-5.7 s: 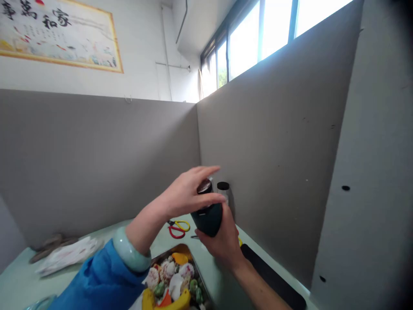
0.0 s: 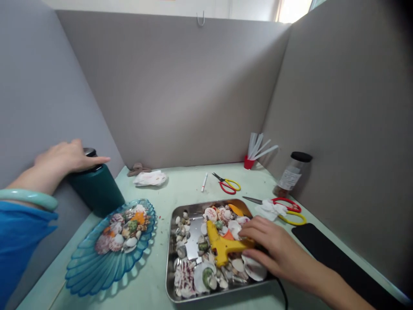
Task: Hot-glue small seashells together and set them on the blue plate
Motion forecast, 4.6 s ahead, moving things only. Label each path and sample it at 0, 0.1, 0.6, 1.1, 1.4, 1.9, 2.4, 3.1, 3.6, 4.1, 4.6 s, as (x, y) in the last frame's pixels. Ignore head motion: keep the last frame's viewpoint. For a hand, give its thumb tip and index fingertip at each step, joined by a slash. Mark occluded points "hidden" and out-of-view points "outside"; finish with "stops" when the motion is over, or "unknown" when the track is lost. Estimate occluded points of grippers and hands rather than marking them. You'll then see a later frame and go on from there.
yellow hot glue gun: (219, 245) (219, 246) (244, 222) (240, 230) (231, 201) (230, 208) (232, 212) (236, 218) (235, 218) (233, 218) (231, 214)
small green spiral seashell: (203, 246) (203, 246) (203, 246) (202, 244) (212, 225) (212, 224) (212, 225) (213, 227) (210, 226) (202, 227) (200, 225)
left hand: (109, 158)/(81, 149) (108, 159)/(79, 147) (174, 223)/(173, 215) (205, 247)/(204, 241) (210, 230)/(209, 225) (210, 234)/(214, 229) (211, 233)/(211, 219) (214, 233)/(211, 221) (212, 230)/(211, 217) (203, 222)/(208, 215) (201, 222)/(204, 216)
right hand: (247, 248)/(240, 239) (243, 259)/(234, 246) (259, 239)/(247, 217) (244, 243)/(238, 234) (224, 217)/(221, 211) (218, 225)/(215, 214) (219, 228)/(216, 217) (218, 229)/(216, 220) (218, 229)/(215, 219) (219, 228)/(217, 222) (220, 226)/(216, 220)

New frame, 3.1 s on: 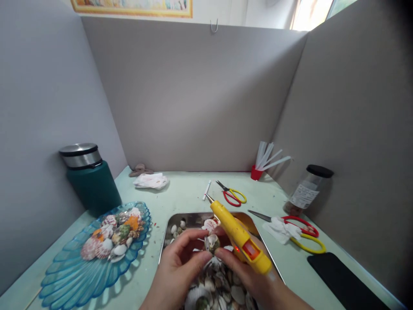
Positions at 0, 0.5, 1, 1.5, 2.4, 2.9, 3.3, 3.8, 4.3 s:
yellow hot glue gun: (240, 236) (239, 236) (237, 235) (235, 230) (226, 238) (224, 244) (223, 246) stops
small green spiral seashell: (212, 244) (209, 242) (199, 243) (197, 239) (190, 231) (187, 229) stops
left hand: (212, 253)/(211, 236) (211, 248)/(211, 232) (200, 236)/(208, 229) (199, 236)/(203, 228) (190, 228)/(192, 216) (188, 227)/(188, 213) (187, 226)/(189, 213) (183, 225)/(188, 214) (184, 224)/(183, 226)
right hand: (218, 248)/(217, 236) (218, 247)/(215, 234) (219, 246)/(217, 238) (221, 245)/(217, 236) (217, 258)/(214, 249) (219, 263)/(212, 255) (219, 264)/(213, 258) stops

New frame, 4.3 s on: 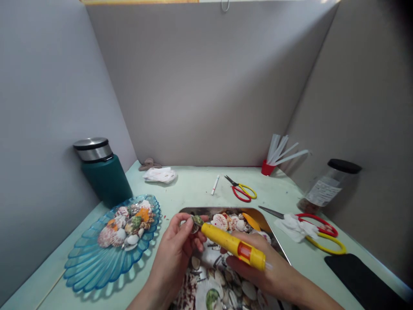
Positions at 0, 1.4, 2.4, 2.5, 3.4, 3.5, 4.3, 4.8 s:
yellow hot glue gun: (234, 245) (237, 237) (247, 224) (247, 224) (251, 257) (252, 258) (250, 256) (252, 249)
small green spiral seashell: (196, 223) (199, 228) (228, 257) (229, 260) (220, 261) (220, 261) (220, 262) (223, 260)
left hand: (195, 219)/(193, 220) (196, 219)/(199, 223) (224, 247)/(228, 249) (223, 248)/(228, 252) (220, 239)/(234, 247) (220, 240)/(234, 247) (222, 240)/(231, 255) (222, 246)/(231, 249)
right hand: (230, 262)/(225, 254) (230, 252)/(226, 248) (233, 244)/(230, 232) (234, 246)/(230, 232) (232, 261)/(230, 253) (232, 262)/(230, 253) (232, 261)/(229, 252) (232, 258)/(230, 251)

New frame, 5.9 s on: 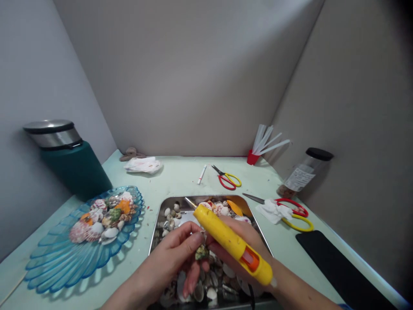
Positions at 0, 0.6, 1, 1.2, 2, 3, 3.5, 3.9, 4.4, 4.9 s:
yellow hot glue gun: (231, 242) (236, 217) (233, 220) (232, 220) (232, 221) (236, 212) (235, 220) stops
small green spiral seashell: (201, 250) (202, 228) (201, 231) (201, 232) (202, 231) (198, 225) (202, 231) stops
left hand: (203, 230)/(206, 242) (199, 227)/(206, 218) (209, 239)/(209, 223) (209, 242)/(211, 224) (212, 243)/(208, 224) (201, 227)/(201, 213) (205, 236)/(208, 222) (206, 239)/(208, 223) (208, 242)/(207, 225) (206, 239)/(205, 226)
right hand: (211, 249)/(210, 240) (217, 226)/(217, 220) (215, 230)/(215, 223) (214, 230)/(215, 225) (214, 230)/(214, 226) (218, 224)/(218, 217) (215, 230)/(214, 224) stops

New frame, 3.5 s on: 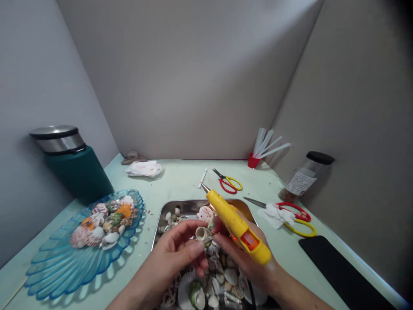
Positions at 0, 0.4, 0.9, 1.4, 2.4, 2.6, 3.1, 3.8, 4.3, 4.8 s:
yellow hot glue gun: (237, 226) (237, 228) (238, 229) (239, 227) (237, 229) (236, 231) (235, 235) (235, 216) (214, 251) (211, 268)
small green spiral seashell: (203, 236) (204, 237) (203, 239) (202, 238) (204, 242) (204, 241) (204, 243) (191, 225) (178, 216) (184, 222)
left hand: (207, 242)/(209, 227) (208, 245)/(210, 228) (210, 248)/(208, 230) (207, 245)/(206, 231) (203, 239)/(206, 233) (203, 239)/(205, 233) (206, 241)/(203, 235) (192, 225)/(189, 220) (179, 215)/(180, 207) (185, 221)/(188, 212)
right hand: (217, 235)/(215, 229) (217, 237)/(217, 233) (215, 238)/(215, 234) (218, 238)/(216, 231) (215, 244)/(216, 233) (214, 245)/(216, 233) (213, 248)/(214, 234) (217, 230)/(217, 220) (233, 260)/(220, 248) (211, 249)/(202, 225)

